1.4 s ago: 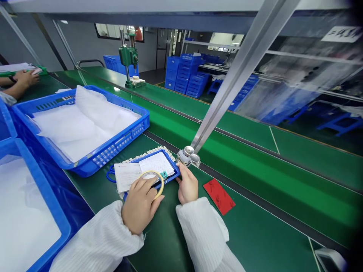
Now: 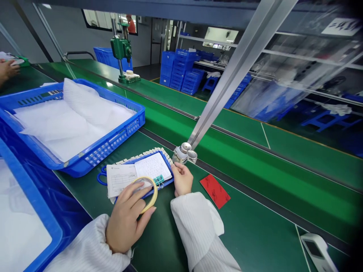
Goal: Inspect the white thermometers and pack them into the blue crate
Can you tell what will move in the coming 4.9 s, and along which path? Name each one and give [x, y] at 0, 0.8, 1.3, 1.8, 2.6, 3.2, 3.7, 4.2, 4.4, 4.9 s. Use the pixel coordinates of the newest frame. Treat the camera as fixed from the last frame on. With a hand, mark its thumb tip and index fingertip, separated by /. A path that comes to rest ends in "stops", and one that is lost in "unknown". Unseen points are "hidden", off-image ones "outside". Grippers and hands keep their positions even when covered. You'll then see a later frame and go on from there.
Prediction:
yellow masking tape roll: [143, 195] [176, 216] [167, 212] [159, 201] [153, 202] [166, 219] [171, 220] [175, 221] [184, 229] outside
white handheld thermometer: hidden hidden hidden hidden [359, 221] [359, 221] [342, 208] [302, 238] [300, 269] outside
left hand: [151, 204]/[148, 210] [182, 231]/[174, 243] [177, 228]/[168, 237] [169, 214]/[159, 224] [157, 215]/[148, 226] [168, 231]/[163, 244] unknown
right hand: [174, 161]/[175, 163] [200, 218]/[198, 213] [191, 214]/[185, 212] [180, 188]/[181, 191] [175, 165]/[174, 165] [214, 179]/[213, 179] [336, 200]/[343, 202] [306, 242]/[309, 236] outside/[302, 264] outside

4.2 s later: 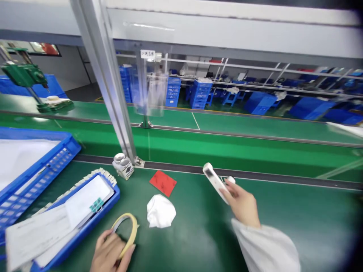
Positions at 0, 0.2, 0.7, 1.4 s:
yellow masking tape roll: [123, 235] [124, 238] outside [102, 263]
white handheld thermometer: [217, 184] [218, 207] [211, 229] [211, 229]
left hand: [129, 241]/[126, 255] [122, 247]/[122, 264] outside outside
right hand: [222, 185]/[225, 179] [221, 213]/[224, 201] [130, 271]/outside [131, 266]/[124, 232]

